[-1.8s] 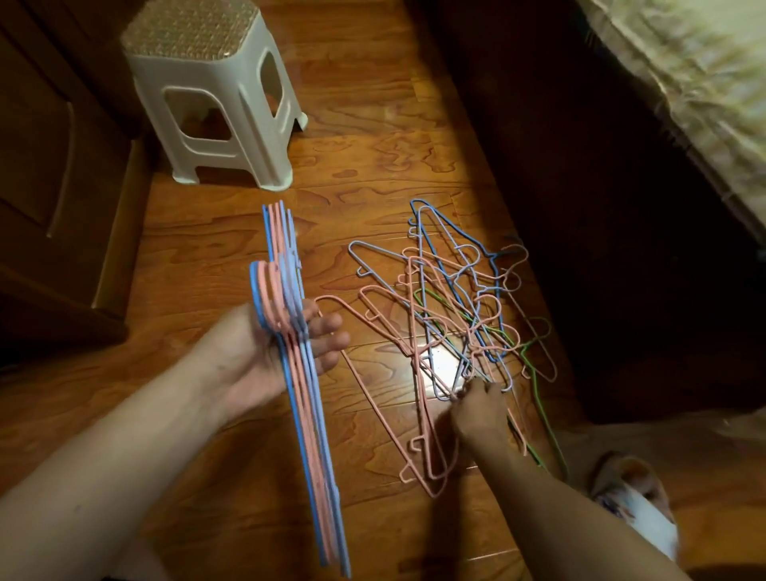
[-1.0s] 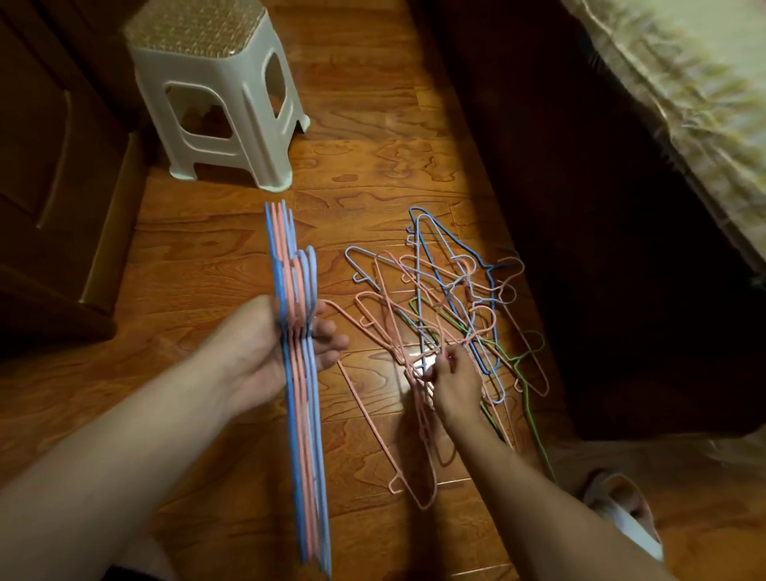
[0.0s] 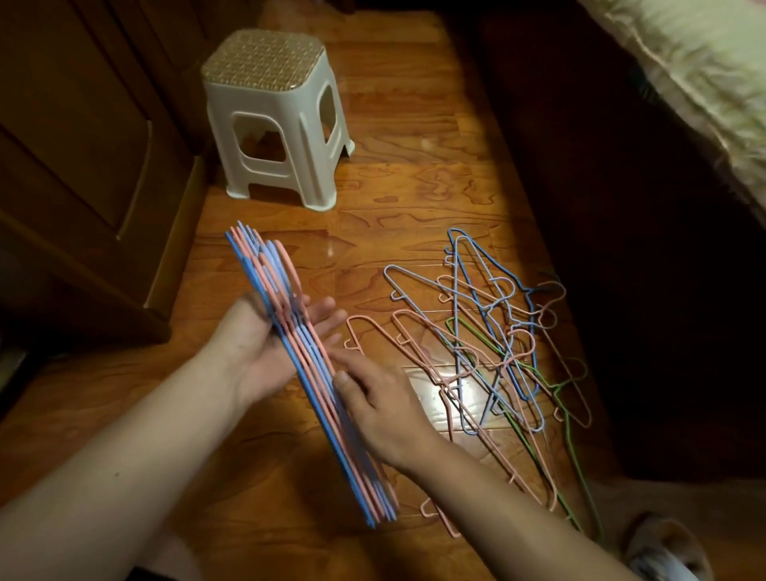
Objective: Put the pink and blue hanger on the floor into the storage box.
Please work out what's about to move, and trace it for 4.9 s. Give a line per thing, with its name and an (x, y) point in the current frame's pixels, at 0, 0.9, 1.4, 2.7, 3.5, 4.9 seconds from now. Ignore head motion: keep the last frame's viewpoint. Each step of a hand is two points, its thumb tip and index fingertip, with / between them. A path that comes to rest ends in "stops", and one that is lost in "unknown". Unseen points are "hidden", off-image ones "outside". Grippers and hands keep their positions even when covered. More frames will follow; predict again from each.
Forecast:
bundle of pink and blue hangers: (306, 353) (340, 367) (336, 341) (302, 351) (310, 343) (347, 350)
pink hanger: (476, 386) (467, 384) (450, 365) hidden hidden hidden
pink hanger: (413, 383) (413, 383) (413, 383) (415, 407) (395, 289) hidden
left hand: (297, 290)/(313, 302) (333, 304)/(357, 320) (343, 292)/(365, 305) (290, 300)/(309, 302) (294, 282)/(322, 298) (350, 299)/(368, 312)
right hand: (340, 372)/(324, 347) (533, 461)/(536, 458) (488, 384)/(486, 404) (444, 456)/(439, 451) (377, 334)/(362, 325) (387, 332)/(384, 371)

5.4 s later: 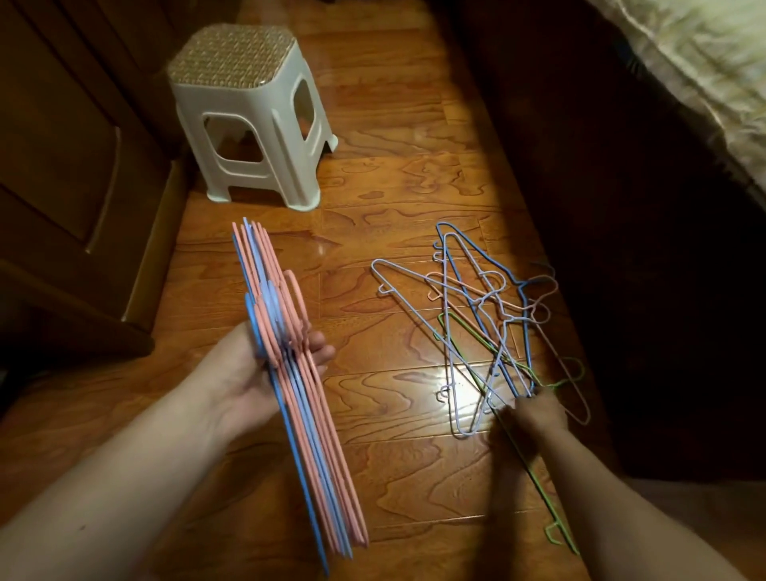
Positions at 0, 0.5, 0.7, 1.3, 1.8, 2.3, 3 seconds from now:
bundle of pink and blue hangers: (293, 371) (288, 351) (261, 335) (230, 328) (321, 394) (330, 383) (322, 371)
light blue hanger: (455, 329) (415, 271) (304, 266) (231, 311) (345, 402) (357, 387) (341, 380)
pale lavender-blue hanger: (468, 332) (468, 332) (468, 332) (468, 332) (468, 332) (475, 330) (428, 389)
left hand: (307, 320)/(319, 326) (280, 289)/(305, 299) (247, 269)/(267, 280) unknown
right hand: (518, 407)/(525, 401) (452, 322)/(444, 332) (377, 329)/(366, 342) (340, 375)/(321, 395) (455, 381)/(449, 374) (490, 384)/(483, 384) (466, 400)/(463, 389)

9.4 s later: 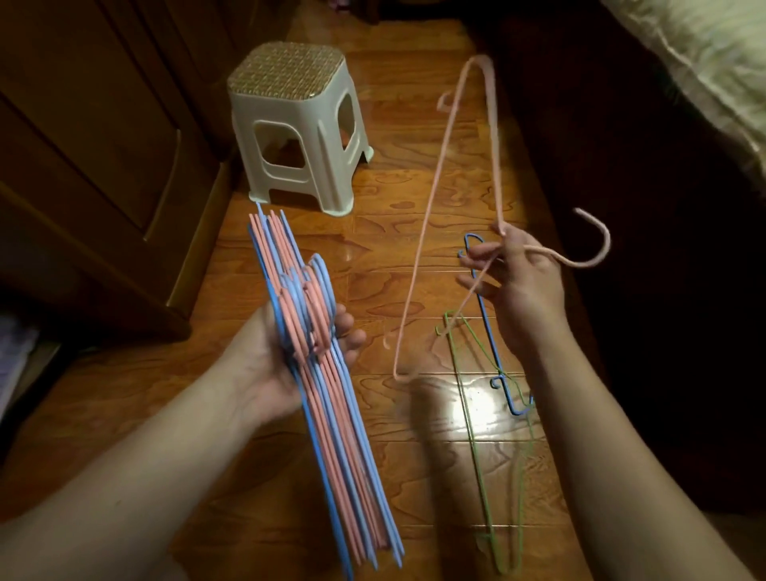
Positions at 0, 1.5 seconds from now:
bundle of pink and blue hangers: (321, 374) (343, 386)
pale pink hanger: (461, 228) (370, 388)
left hand: (321, 297)/(347, 312) (328, 317)/(349, 326)
right hand: (508, 233)/(492, 232) (523, 439)/(528, 442)

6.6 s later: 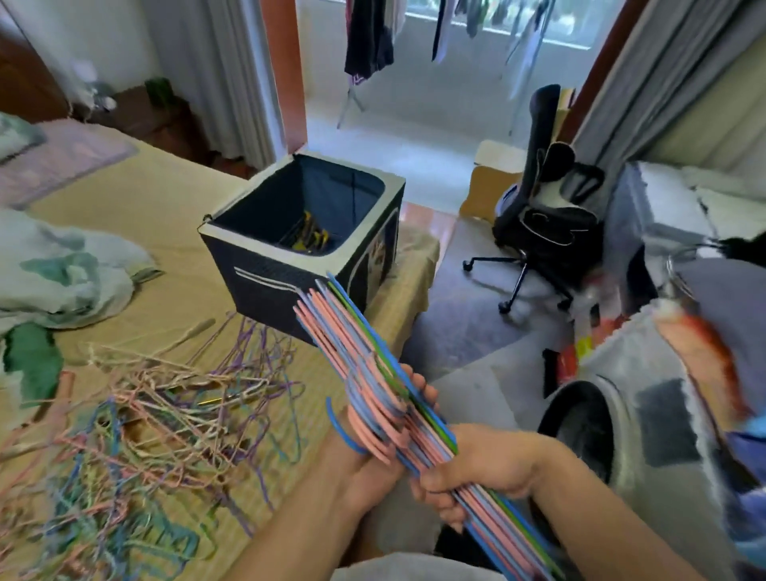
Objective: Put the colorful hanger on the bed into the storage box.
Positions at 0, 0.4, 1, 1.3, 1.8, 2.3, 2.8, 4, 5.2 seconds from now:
bundle of pink and blue hangers: (405, 417) (372, 324) (291, 299) (293, 227) (285, 235) (282, 232) stops
green hanger: (421, 410) (385, 293) (284, 277) (293, 210) (281, 218) (285, 216) (286, 212) (286, 212) hidden
dark blue hanger: (421, 398) (372, 292) (290, 280) (295, 210) (285, 220) (282, 217) (287, 213) (287, 213) hidden
purple hanger: hidden hidden hidden hidden (254, 438) (254, 438) (254, 438) (217, 483) (170, 543)
right hand: (415, 483)/(416, 489) (409, 331)/(423, 326) (353, 287)/(356, 281) (324, 230)/(325, 230) (312, 234)/(315, 237) (305, 226)/(289, 223) (271, 302)/(268, 309) (311, 393)/(316, 394) (111, 474)/(112, 472)

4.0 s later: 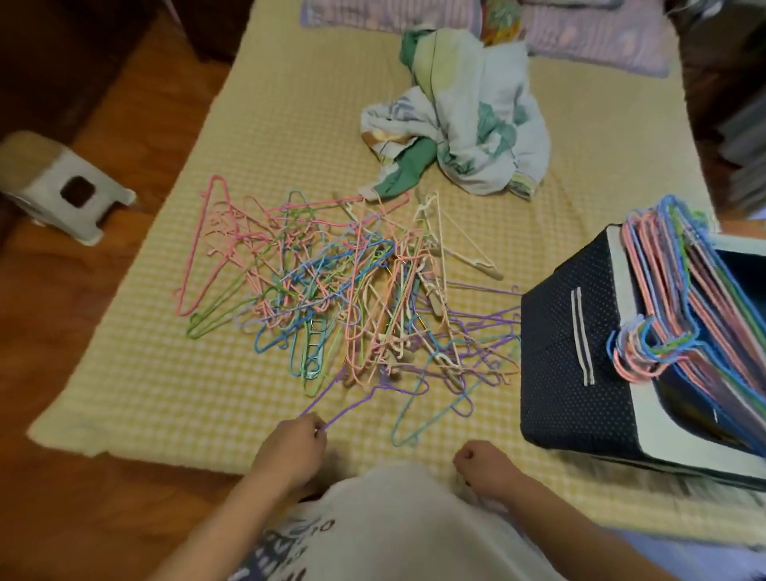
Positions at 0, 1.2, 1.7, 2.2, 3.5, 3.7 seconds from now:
purple hanger: (349, 393) (285, 413) (110, 395) (23, 411) outside outside
bright pink hanger: (209, 246) (209, 246) (209, 246) (209, 246) (88, 376) outside
left hand: (323, 428)/(325, 434) (233, 458)/(239, 470) (43, 437)/(102, 366) (23, 393)/(36, 397) outside outside
right hand: (462, 465)/(462, 476) (313, 357)/(316, 354) (56, 411)/(50, 394) (158, 319)/(156, 316) (88, 341)/(43, 341) (9, 346)/outside

